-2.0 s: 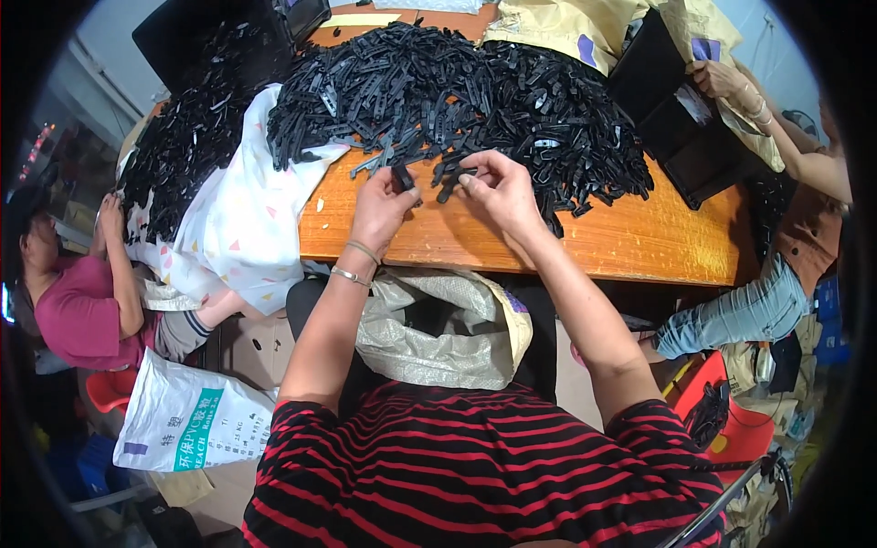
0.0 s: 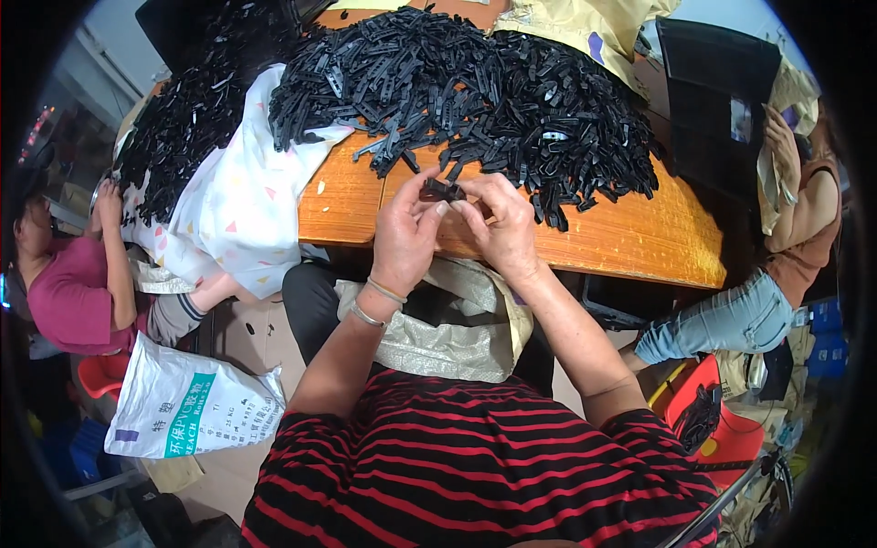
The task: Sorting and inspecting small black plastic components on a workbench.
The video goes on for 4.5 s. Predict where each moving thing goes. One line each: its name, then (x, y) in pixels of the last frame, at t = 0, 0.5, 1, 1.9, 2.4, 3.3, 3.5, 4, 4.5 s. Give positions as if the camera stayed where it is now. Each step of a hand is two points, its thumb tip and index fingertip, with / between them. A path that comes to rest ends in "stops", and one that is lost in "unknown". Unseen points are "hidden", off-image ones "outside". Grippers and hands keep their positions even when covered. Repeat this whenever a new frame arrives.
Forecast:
black plastic strip: (434, 188) (438, 190) (431, 205) hidden hidden hidden hidden hidden hidden
black plastic strip: hidden hidden hidden hidden (436, 180) (419, 187) (422, 187) (408, 199) hidden
black plastic clip piece: hidden hidden hidden hidden (446, 168) (441, 192) (439, 194) (420, 201) hidden
left hand: (444, 202)/(439, 170) (454, 205)/(442, 174) (447, 212)/(443, 193) (405, 165)/(413, 163) (434, 186)/(436, 174) (426, 191)/(423, 169) (437, 198)/(429, 170) (427, 203)/(421, 179) (408, 181)/(408, 169)
right hand: (462, 204)/(462, 183) (463, 206)/(461, 186) (443, 222)/(455, 200) (448, 188)/(457, 176) (447, 179)/(452, 167) (447, 200)/(450, 185) (443, 203)/(447, 185) (428, 215)/(439, 201) (453, 166)/(445, 157)

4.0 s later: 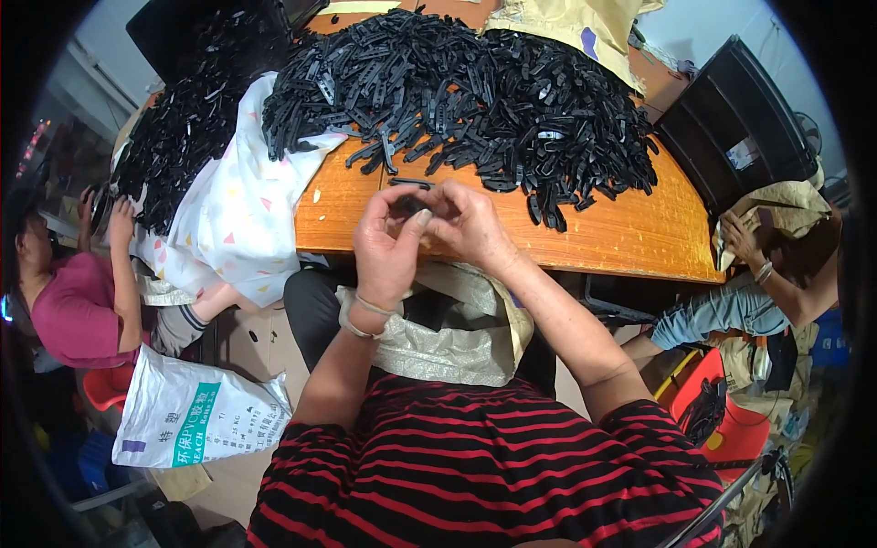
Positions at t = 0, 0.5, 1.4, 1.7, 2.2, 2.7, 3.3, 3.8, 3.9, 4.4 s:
black plastic strip: (410, 182) (417, 184) (421, 205) (419, 202) (415, 200) (418, 202) (426, 212) (432, 236) (430, 247) hidden
black plastic clip piece: hidden hidden hidden (453, 168) (433, 200) (439, 196) (438, 209) (440, 233) (440, 246) hidden
left hand: (423, 210)/(416, 186) (404, 187)/(405, 175) (416, 210)/(417, 198) (412, 210)/(414, 195) (423, 207)/(425, 188) (426, 207)/(427, 188) (422, 220)/(420, 200) (427, 244)/(425, 222) (422, 254)/(421, 236) (426, 175)/(425, 164)
right hand: (426, 221)/(436, 206) (450, 169)/(441, 161) (467, 179)/(459, 171) (459, 178)/(457, 162) (437, 205)/(431, 187) (430, 213)/(437, 193) (433, 227)/(444, 210) (431, 250)/(450, 235) (430, 267)/(443, 248) (445, 180)/(439, 173)

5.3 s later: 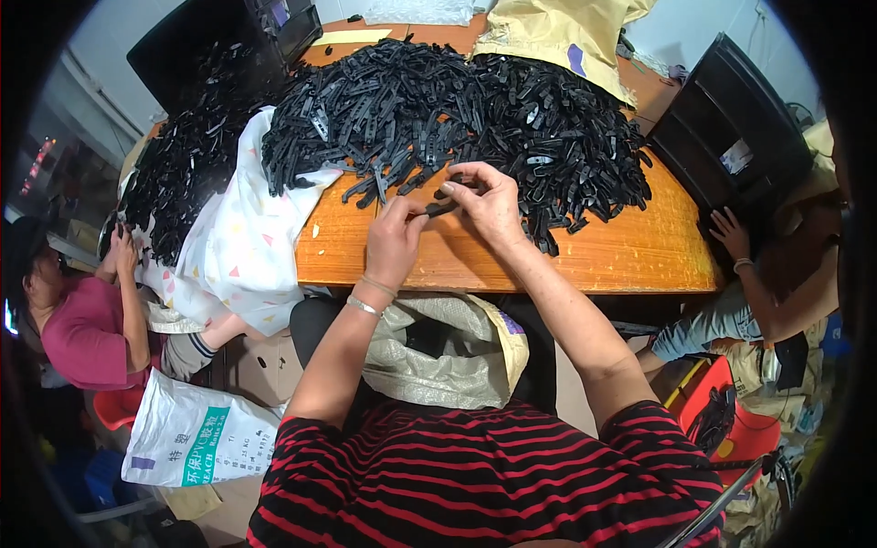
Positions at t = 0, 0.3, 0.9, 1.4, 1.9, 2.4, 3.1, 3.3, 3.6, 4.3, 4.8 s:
black plastic strip: (438, 208) (419, 223) (429, 236) (418, 229) (420, 244) hidden hidden hidden hidden hidden hidden
black plastic clip piece: (455, 185) (447, 217) (452, 223) (436, 233) (431, 244) hidden hidden hidden hidden hidden hidden
black plastic clip piece: hidden hidden hidden hidden hidden (502, 234) (451, 228) (434, 214) (418, 217) (418, 223) (407, 263)
black plastic strip: hidden hidden hidden hidden hidden hidden (392, 196) (405, 215) (398, 219) (400, 221) (399, 263)
left hand: (421, 218)/(417, 210) (419, 227)/(409, 210) (424, 234)/(423, 223) (428, 236)/(419, 217) (435, 252)/(425, 236) (408, 275)/(410, 266) (396, 204)/(387, 194) (408, 217)/(401, 199) (408, 227)/(402, 204) (419, 235)/(407, 203) (417, 267)/(416, 257)
right hand: (446, 184)/(449, 174) (434, 225)/(441, 214) (445, 231)/(454, 216) (442, 242)/(441, 223) (429, 260)/(436, 243) (505, 245)/(505, 228) (453, 245)/(462, 229) (431, 230)/(437, 210) (421, 232)/(422, 211) (424, 233)/(424, 210) (412, 291)/(430, 278)

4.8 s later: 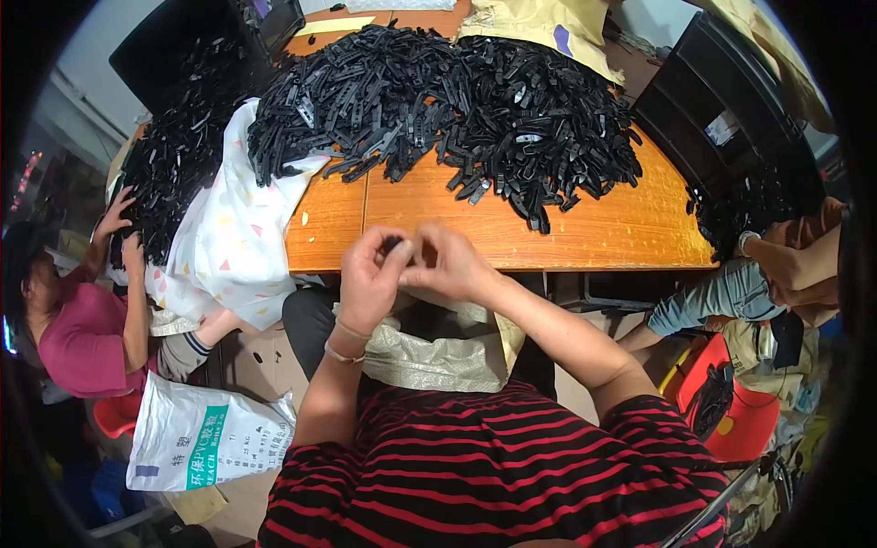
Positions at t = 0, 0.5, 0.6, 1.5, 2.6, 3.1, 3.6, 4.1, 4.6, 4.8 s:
black plastic strip: hidden hidden hidden (369, 181) (406, 210) (399, 210) (391, 238) hidden hidden hidden
black plastic clip piece: hidden (473, 197) (462, 199) (454, 193) (426, 205) (419, 210) (406, 238) hidden hidden hidden
left hand: (408, 249)/(407, 240) (389, 182)/(385, 173) (392, 169)/(385, 162) (363, 187)/(356, 182) (407, 215)/(401, 197) (406, 217)/(399, 199) (407, 240)/(396, 221) (410, 294)/(411, 282) (392, 176)/(381, 175) (392, 179)/(386, 185)
right hand: (403, 275)/(421, 261) (484, 200)/(476, 185) (475, 202)/(471, 188) (470, 214)/(453, 203) (427, 213)/(425, 194) (423, 219)/(427, 202) (406, 254)/(415, 229) (438, 255)/(441, 235) (430, 217)/(430, 205) (413, 199)/(416, 177)

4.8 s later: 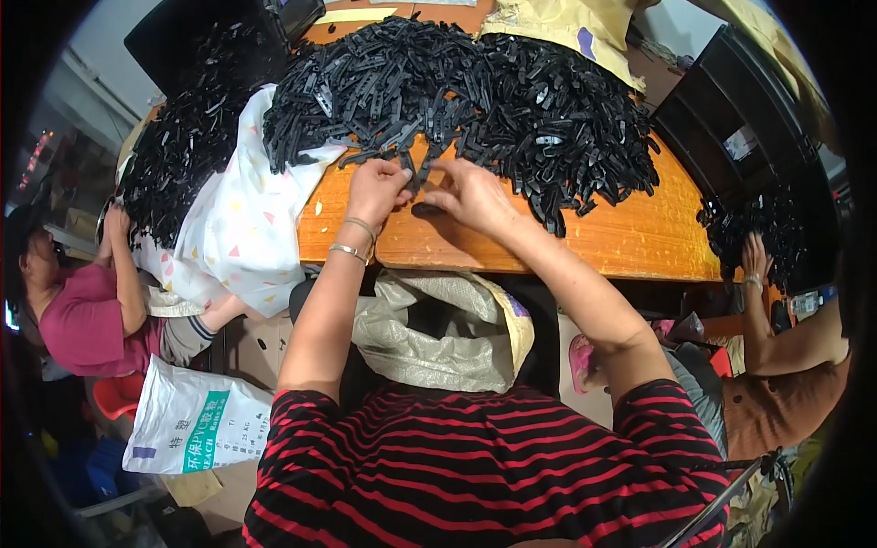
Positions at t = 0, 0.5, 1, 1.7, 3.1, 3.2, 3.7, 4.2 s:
black plastic clip piece: (426, 210) (430, 211) (430, 216) hidden (440, 208) (442, 207) (444, 193) (436, 197)
black plastic strip: (408, 167) (430, 201) (431, 209) hidden (440, 200) (444, 201) (467, 174) (438, 189)
left hand: (411, 173)/(404, 178) (420, 190)/(415, 191) (419, 201)/(408, 205) (429, 167)/(421, 156) (428, 195)/(421, 195) (431, 197)/(425, 195) (437, 196)/(435, 184) (424, 198)/(424, 176)
right hand: (431, 194)/(435, 172) (435, 197)/(453, 203) (431, 204)/(455, 211) (459, 173)/(457, 170) (445, 198)/(461, 204) (447, 198)/(462, 205) (481, 170)/(493, 179) (448, 184)/(463, 193)

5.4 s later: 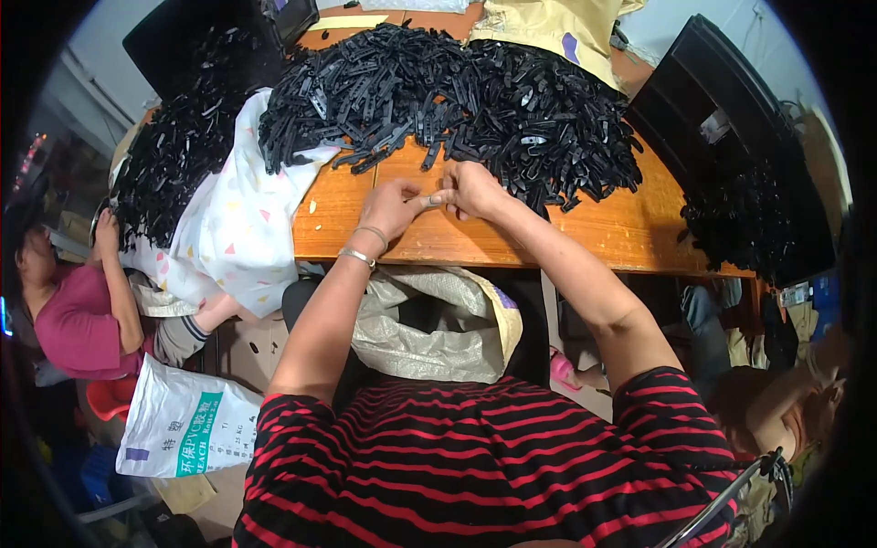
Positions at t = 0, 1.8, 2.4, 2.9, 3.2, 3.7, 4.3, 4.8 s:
black plastic clip piece: hidden (424, 200) (436, 200) (432, 204) (432, 212) stops
black plastic strip: (433, 200) (416, 241) (439, 190) (434, 197) (433, 204) (441, 192) (437, 207) (438, 210)
left hand: (421, 197)/(411, 191) (413, 231)/(410, 229) (425, 178)/(420, 183) (422, 190)/(417, 192) (422, 196)/(414, 197) (428, 218)/(419, 214) (423, 208)/(417, 204) (422, 206)/(414, 207)
right hand: (434, 198)/(451, 196) (433, 201)/(437, 199) (440, 182)/(449, 191) (435, 188)/(449, 197) (434, 194)/(451, 200) (453, 186)/(466, 196) (441, 199)/(453, 206) (439, 202)/(458, 205)

